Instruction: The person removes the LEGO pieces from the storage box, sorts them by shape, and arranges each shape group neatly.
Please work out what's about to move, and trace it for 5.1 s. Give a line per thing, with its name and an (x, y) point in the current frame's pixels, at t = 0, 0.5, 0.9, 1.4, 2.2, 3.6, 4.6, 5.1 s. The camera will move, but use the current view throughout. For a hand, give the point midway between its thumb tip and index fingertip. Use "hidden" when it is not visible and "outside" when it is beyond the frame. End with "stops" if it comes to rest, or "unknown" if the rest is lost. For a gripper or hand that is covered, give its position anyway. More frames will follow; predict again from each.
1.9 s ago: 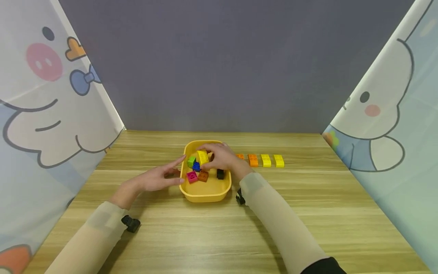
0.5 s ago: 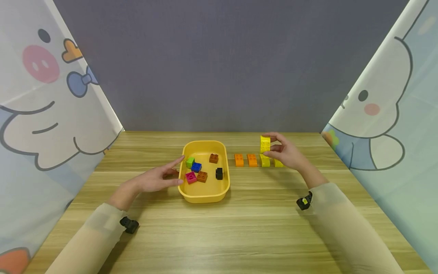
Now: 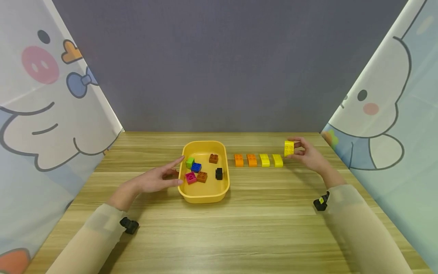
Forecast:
yellow rectangular LEGO brick: (289, 148) (292, 158) (290, 159) (290, 160) hidden (291, 160) stops
brown square LEGO brick: (202, 177) (202, 177) (202, 177) (202, 177) (202, 177) (201, 177) (201, 169) (218, 157)
right hand: (290, 149) (293, 159) (292, 159) (292, 160) (273, 151) (198, 181) (198, 173) (217, 159)

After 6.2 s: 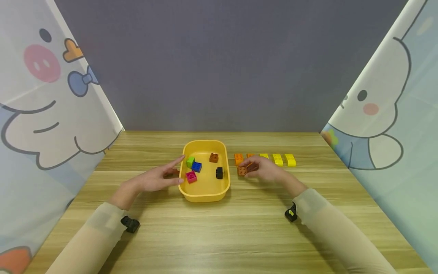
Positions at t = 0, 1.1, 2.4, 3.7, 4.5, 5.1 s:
pink square LEGO brick: (191, 177) (191, 177) (191, 177) (199, 178) (198, 171) (223, 154)
right hand: (243, 174) (242, 175) (212, 164) (193, 186) (193, 175) (220, 156)

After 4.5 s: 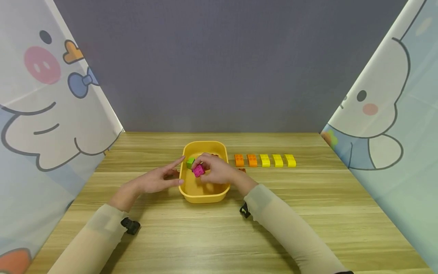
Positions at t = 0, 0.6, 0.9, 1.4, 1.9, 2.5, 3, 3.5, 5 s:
pink square LEGO brick: (198, 171) (223, 155) (247, 155) (256, 168) (256, 173) stops
right hand: (194, 176) (220, 156) (244, 158) (257, 172) (255, 176) (256, 175) (256, 173) (238, 165) (196, 178)

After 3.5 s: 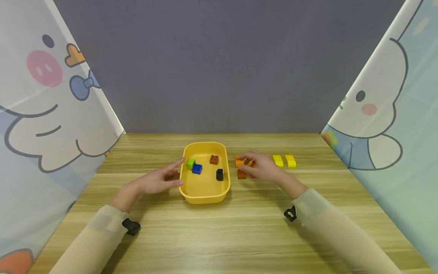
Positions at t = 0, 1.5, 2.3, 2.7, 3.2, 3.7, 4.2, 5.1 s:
blue square LEGO brick: (197, 169) (198, 174) (197, 168) (208, 162) (236, 160) (261, 162) (267, 166) (268, 172)
right hand: (237, 165) (196, 179) (195, 170) (205, 165) (236, 162) (263, 163) (271, 168) (272, 173)

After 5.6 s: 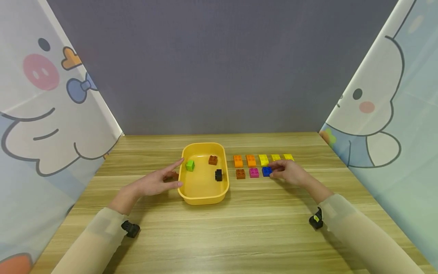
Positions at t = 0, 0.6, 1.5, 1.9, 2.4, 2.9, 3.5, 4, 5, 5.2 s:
lime green square LEGO brick: (190, 165) (190, 165) (190, 165) (190, 165) (190, 165) (191, 167) (193, 171) (195, 171) (202, 160) (215, 159)
right hand: (271, 172) (258, 160) (198, 161) (191, 163) (189, 168) (189, 170) (192, 174) (192, 175) (202, 163) (215, 161)

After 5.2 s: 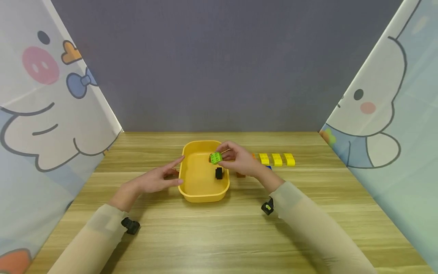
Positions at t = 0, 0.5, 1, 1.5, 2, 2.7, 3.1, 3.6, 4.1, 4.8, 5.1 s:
lime green square LEGO brick: (216, 158) (252, 157) (279, 163) (282, 171) stops
right hand: (216, 160) (254, 159) (281, 166) (285, 175) (284, 173) (268, 159) (230, 162) (211, 170) (211, 176) (211, 176) (213, 172)

